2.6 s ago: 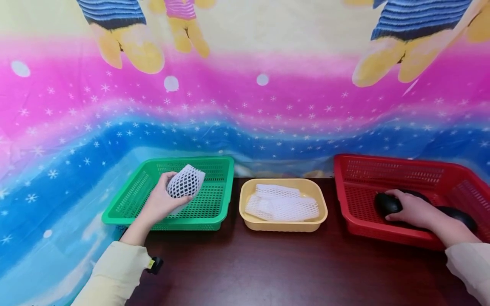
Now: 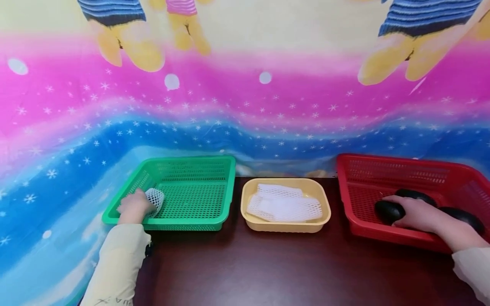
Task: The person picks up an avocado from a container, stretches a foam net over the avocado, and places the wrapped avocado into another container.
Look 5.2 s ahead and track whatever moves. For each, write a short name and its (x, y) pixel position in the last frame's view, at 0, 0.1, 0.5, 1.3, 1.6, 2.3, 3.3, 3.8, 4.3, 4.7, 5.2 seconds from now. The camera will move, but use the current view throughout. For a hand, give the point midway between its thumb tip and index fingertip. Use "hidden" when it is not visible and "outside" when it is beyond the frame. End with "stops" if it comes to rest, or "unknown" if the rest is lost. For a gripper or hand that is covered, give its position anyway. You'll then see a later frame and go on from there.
dark avocado: (390, 212) (390, 212) (390, 212) (394, 208) (392, 207) (380, 210) (347, 238) (335, 257) (318, 262) (313, 264) (306, 266)
left hand: (144, 199) (146, 199) (152, 207) (150, 192) (153, 187) (173, 182) (202, 183) (224, 191) (242, 196) (257, 196) (270, 199)

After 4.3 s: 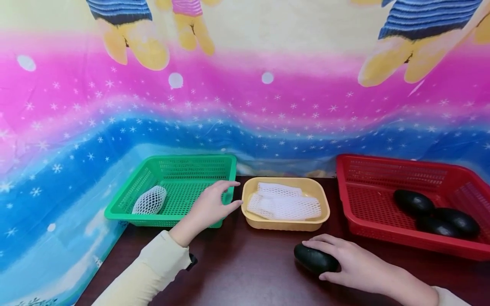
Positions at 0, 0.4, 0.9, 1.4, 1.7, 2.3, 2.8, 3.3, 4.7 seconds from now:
dark avocado: (316, 258) (312, 260) (304, 263) (302, 264) (300, 265) (302, 264) (304, 264) stops
left hand: (243, 193) (258, 194) (271, 198) (275, 201) (277, 202) (285, 203) (286, 206) (287, 204) (274, 202)
right hand: (312, 263) (307, 263) (300, 265) (297, 267) (297, 268) (298, 267) (299, 267) (299, 268) (318, 237)

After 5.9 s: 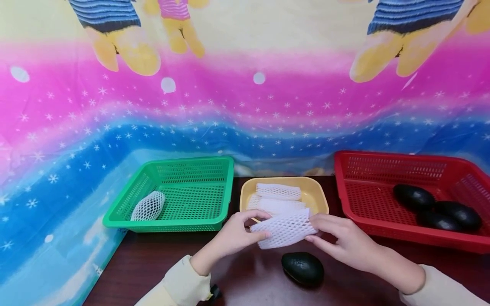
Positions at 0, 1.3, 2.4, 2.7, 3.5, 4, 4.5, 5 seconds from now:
white foam net sleeve: (284, 229) (278, 235) (274, 236) (274, 236) (275, 240) (274, 234) (272, 238) (272, 242)
left hand: (275, 227) (267, 219) (273, 227) (263, 222) (271, 229) (277, 228) (266, 230) (258, 229)
right hand: (308, 238) (309, 247) (295, 253) (301, 253) (299, 244) (292, 252) (296, 251) (305, 248)

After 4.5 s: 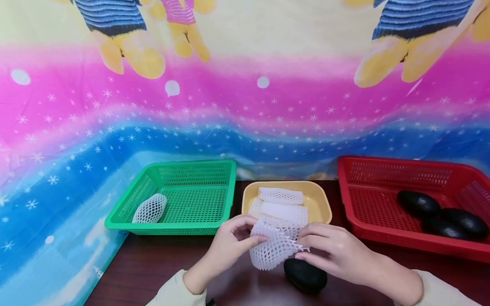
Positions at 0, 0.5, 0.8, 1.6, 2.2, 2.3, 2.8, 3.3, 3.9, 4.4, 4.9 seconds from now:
white foam net sleeve: (275, 243) (275, 247) (275, 247) (269, 246) (264, 243) (262, 243) (241, 240) (246, 245) (247, 245) (251, 244) (249, 241)
left hand: (268, 234) (260, 233) (261, 234) (275, 239) (273, 240) (270, 240) (249, 241) (252, 249) (252, 251) (256, 249) (255, 246)
right hand: (299, 257) (308, 254) (311, 252) (293, 255) (287, 252) (288, 248) (297, 251) (307, 273) (302, 281) (301, 282) (302, 270)

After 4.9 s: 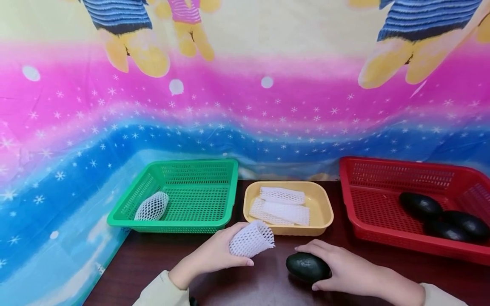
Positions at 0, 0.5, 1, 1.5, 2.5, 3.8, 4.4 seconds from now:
dark avocado: (308, 267) (314, 248) (308, 241) (300, 243) (292, 245) (285, 245) (280, 248)
white foam net sleeve: (251, 240) (252, 239) (256, 241) (259, 244) (270, 246) (272, 246) (276, 248)
left hand: (257, 244) (257, 243) (261, 245) (265, 248) (276, 247) (281, 246) (285, 250)
right hand: (304, 269) (312, 253) (306, 246) (296, 247) (290, 247) (295, 249) (291, 249)

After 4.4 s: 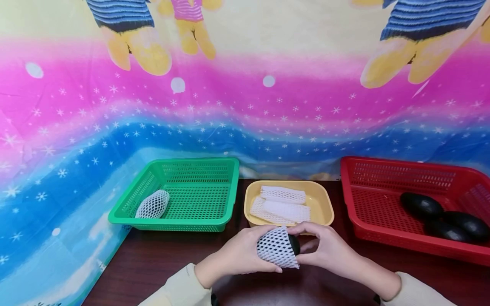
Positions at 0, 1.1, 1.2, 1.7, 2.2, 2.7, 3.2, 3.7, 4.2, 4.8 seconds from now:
dark avocado: (280, 247) (281, 233) (281, 231) (281, 235) (279, 241) (277, 243) (277, 242) (271, 235) (264, 229) (238, 206)
white foam net sleeve: (276, 247) (278, 233) (278, 231) (280, 235) (281, 242) (281, 244) (282, 243) (278, 236) (271, 229) (244, 204)
left hand: (286, 250) (274, 233) (273, 230) (278, 236) (281, 241) (281, 244) (281, 244) (278, 237) (272, 230) (243, 207)
right hand: (292, 248) (303, 234) (304, 232) (303, 238) (301, 245) (298, 248) (297, 245) (305, 234) (316, 225) (339, 206)

